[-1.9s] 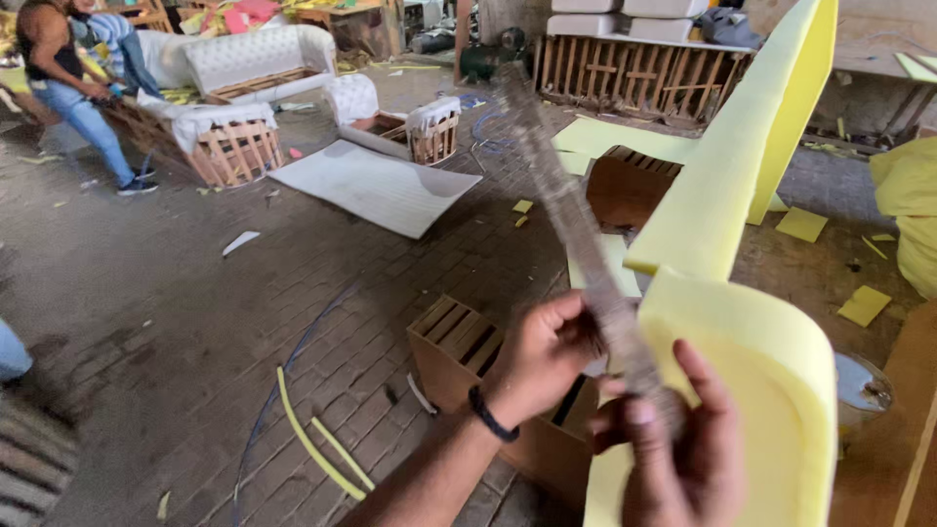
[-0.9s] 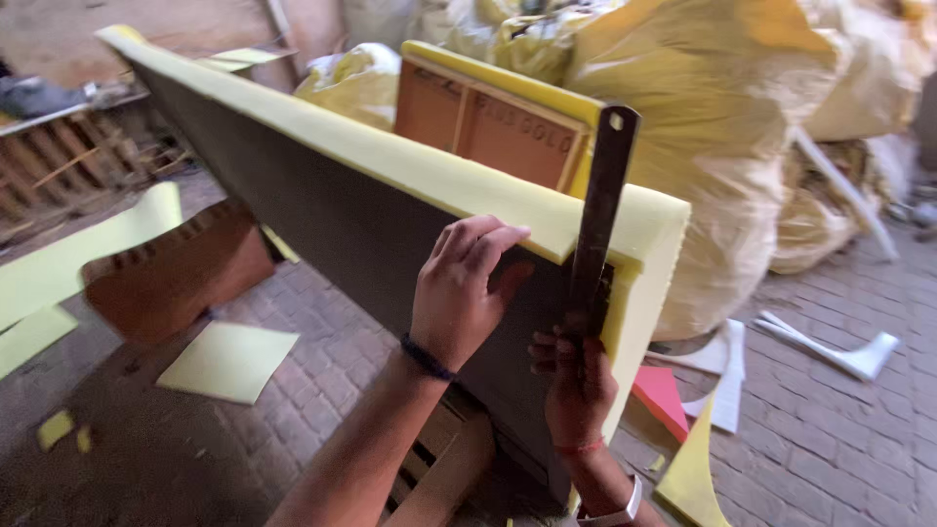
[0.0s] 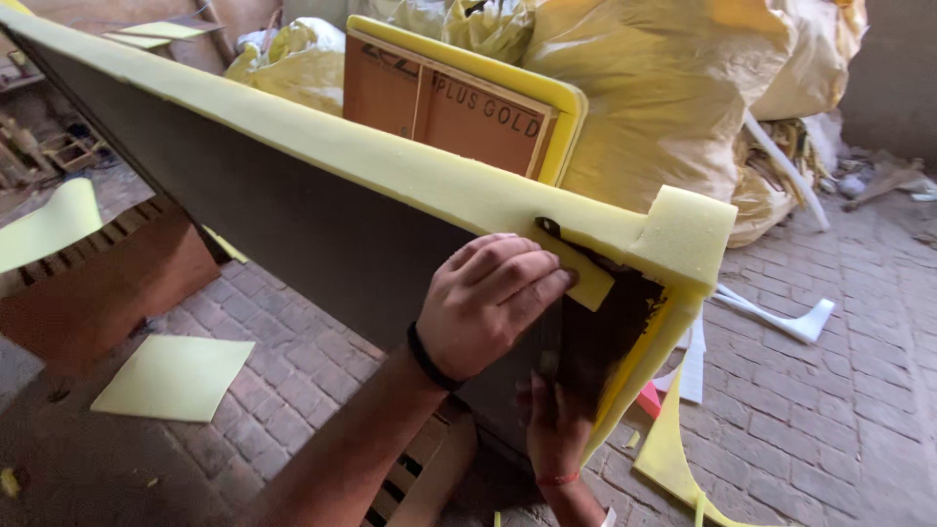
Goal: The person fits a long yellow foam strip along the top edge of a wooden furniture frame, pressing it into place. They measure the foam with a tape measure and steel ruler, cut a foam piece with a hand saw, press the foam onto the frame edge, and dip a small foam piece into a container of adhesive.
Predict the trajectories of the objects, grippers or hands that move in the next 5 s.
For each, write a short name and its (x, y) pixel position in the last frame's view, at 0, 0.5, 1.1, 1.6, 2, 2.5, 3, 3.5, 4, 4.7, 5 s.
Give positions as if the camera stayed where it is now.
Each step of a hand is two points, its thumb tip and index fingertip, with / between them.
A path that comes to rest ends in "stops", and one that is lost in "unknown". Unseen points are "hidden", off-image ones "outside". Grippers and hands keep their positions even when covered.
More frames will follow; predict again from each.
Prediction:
long steel saw blade: (552, 319) (545, 209) (472, 262) (422, 189) (383, 168) (489, 299) (583, 415) (778, 211) (511, 282) (155, 421) (7, 487)
thin yellow foam strip: (583, 280) (551, 260) (488, 255) (465, 252) (454, 256) (412, 274) (438, 222) (438, 222) (438, 222) hidden hidden
left hand: (553, 294)/(567, 275) (557, 301)/(576, 282) (540, 334)/(563, 315) (531, 343)/(548, 325) (529, 352)/(545, 335) (465, 389)/(484, 366) (517, 259)/(528, 233) (560, 219)/(563, 219) (434, 281)/(404, 222) outside outside
right hand: (536, 362)/(534, 362) (516, 333)/(528, 322) (476, 264)/(491, 253) (431, 267)/(423, 261) (402, 260)/(398, 254) (503, 420)/(505, 411) (593, 477)/(576, 462) (685, 393)/(667, 385) (509, 424)/(498, 420) outside outside

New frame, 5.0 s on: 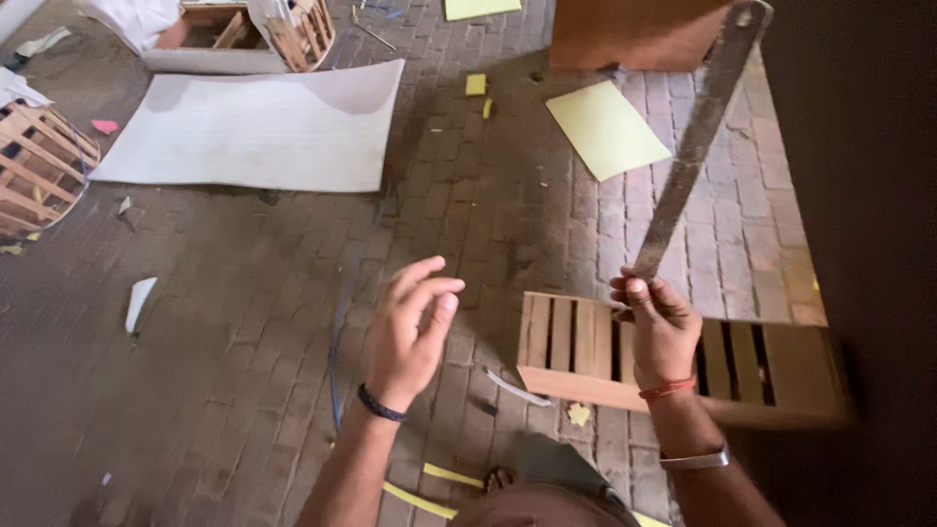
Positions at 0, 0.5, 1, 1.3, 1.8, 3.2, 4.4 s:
long steel saw blade: (694, 146) (615, 48) (641, 8) outside outside outside outside
left hand: (450, 298)/(453, 286) (371, 194)/(376, 189) (428, 102)/(435, 101) (462, 59)/(467, 56) outside outside outside
right hand: (634, 283)/(627, 273) (566, 160)/(562, 155) (617, 107)/(617, 104) (637, 42)/(641, 40) outside outside outside

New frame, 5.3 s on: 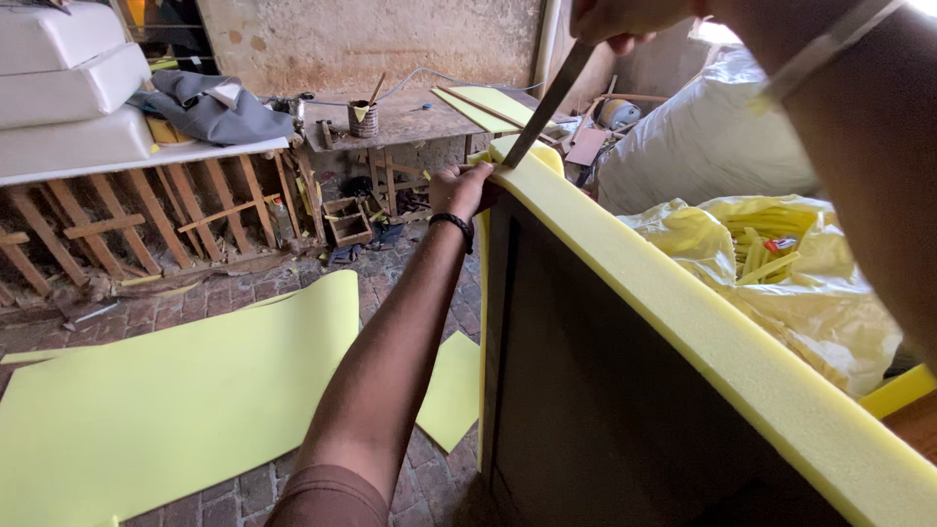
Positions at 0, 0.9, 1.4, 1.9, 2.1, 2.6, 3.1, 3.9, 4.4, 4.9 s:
long steel saw blade: (549, 102) (609, 240) (644, 316) (693, 251) (681, 287) (698, 371) (818, 394) outside outside outside
thin yellow foam strip: (480, 158) (522, 233) (554, 278) (601, 290) (548, 386) (585, 390) (596, 497) outside outside outside
left hand: (494, 156)/(488, 164) (463, 200)/(462, 206) (493, 240)/(464, 240) (615, 290)/(608, 265) (595, 292)/(587, 255) (601, 325)/(591, 300) (661, 406)/(653, 353) (685, 441)/(654, 385) (755, 513)/(702, 428) outside/(767, 521)
right hand: (559, 71)/(565, 72) (639, 200)/(654, 196) (710, 261)/(721, 251) (740, 214)/(732, 196) (716, 267)/(729, 246) (749, 335)/(765, 312) (869, 365)/(888, 338) outside outside outside

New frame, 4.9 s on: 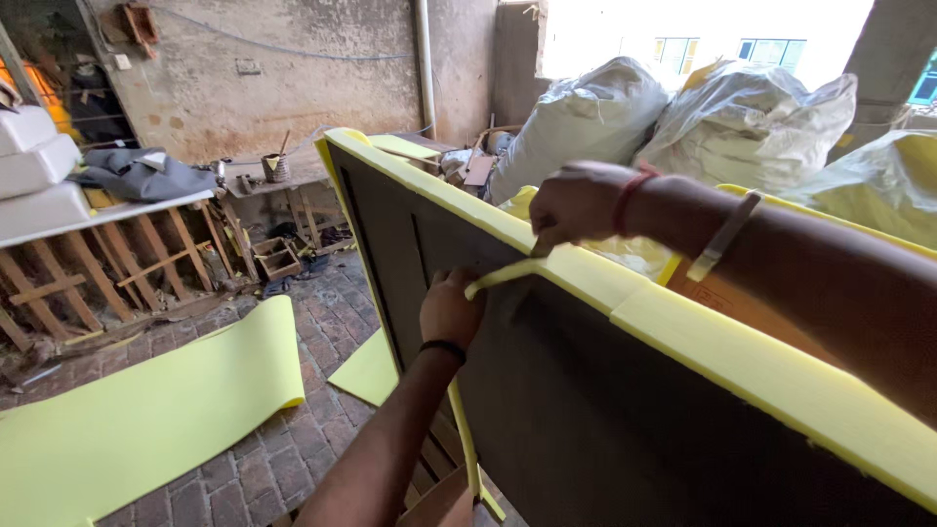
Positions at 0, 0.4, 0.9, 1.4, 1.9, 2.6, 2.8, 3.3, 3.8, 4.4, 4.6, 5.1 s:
long steel saw blade: (536, 261) (568, 268) (678, 210) hidden hidden hidden hidden hidden hidden hidden hidden hidden
thin yellow foam strip: (458, 403) (432, 401) (434, 409) hidden hidden hidden hidden hidden hidden hidden hidden hidden
left hand: (483, 291)/(475, 275) (469, 311)/(460, 300) (435, 334)/(434, 300) unknown
right hand: (544, 243)/(555, 233) (601, 230)/(608, 224) (811, 180)/(785, 174) unknown

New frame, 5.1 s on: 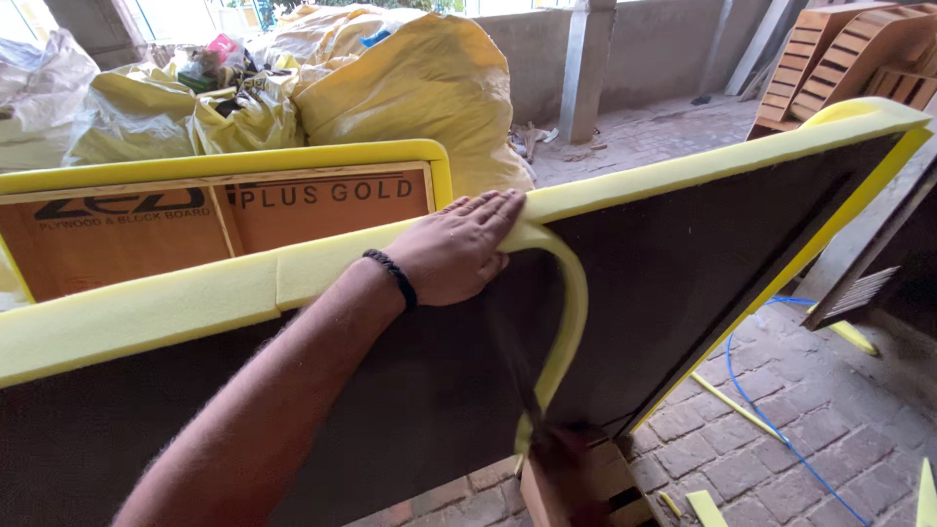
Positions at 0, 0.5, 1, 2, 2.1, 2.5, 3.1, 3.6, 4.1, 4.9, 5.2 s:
long steel saw blade: (515, 359) (533, 127) outside outside outside outside outside outside outside outside outside
thin yellow foam strip: hidden hidden hidden outside outside outside outside outside (165, 525) stops
left hand: (502, 260)/(518, 195) (390, 291)/(375, 224) outside outside outside outside outside outside outside outside outside
right hand: (561, 426)/(557, 417) (647, 255)/(636, 242) outside outside outside outside outside outside outside outside (13, 220)/outside

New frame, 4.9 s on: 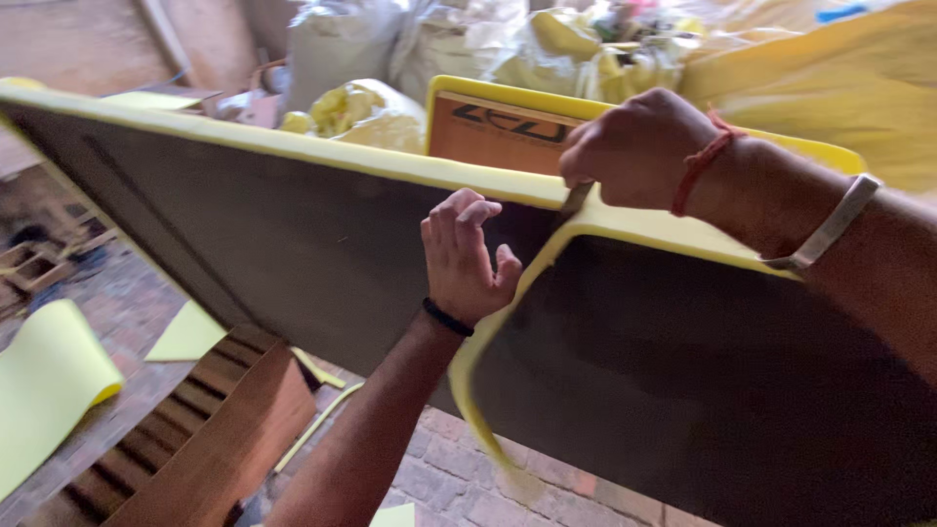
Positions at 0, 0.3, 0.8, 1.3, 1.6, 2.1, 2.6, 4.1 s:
long steel saw blade: (568, 209) (641, 168) (693, 218) (841, 183) (903, 251) outside outside outside
thin yellow foam strip: (464, 366) (464, 366) (464, 366) (464, 366) (464, 366) outside outside hidden
left hand: (498, 250)/(488, 208) (543, 254)/(538, 211) (666, 277)/(674, 235) (742, 283)/(755, 236) (837, 313)/(848, 265) outside outside outside
right hand: (598, 150)/(578, 161) (706, 122)/(660, 129) (767, 161)/(747, 170) outside/(888, 121) outside outside outside outside

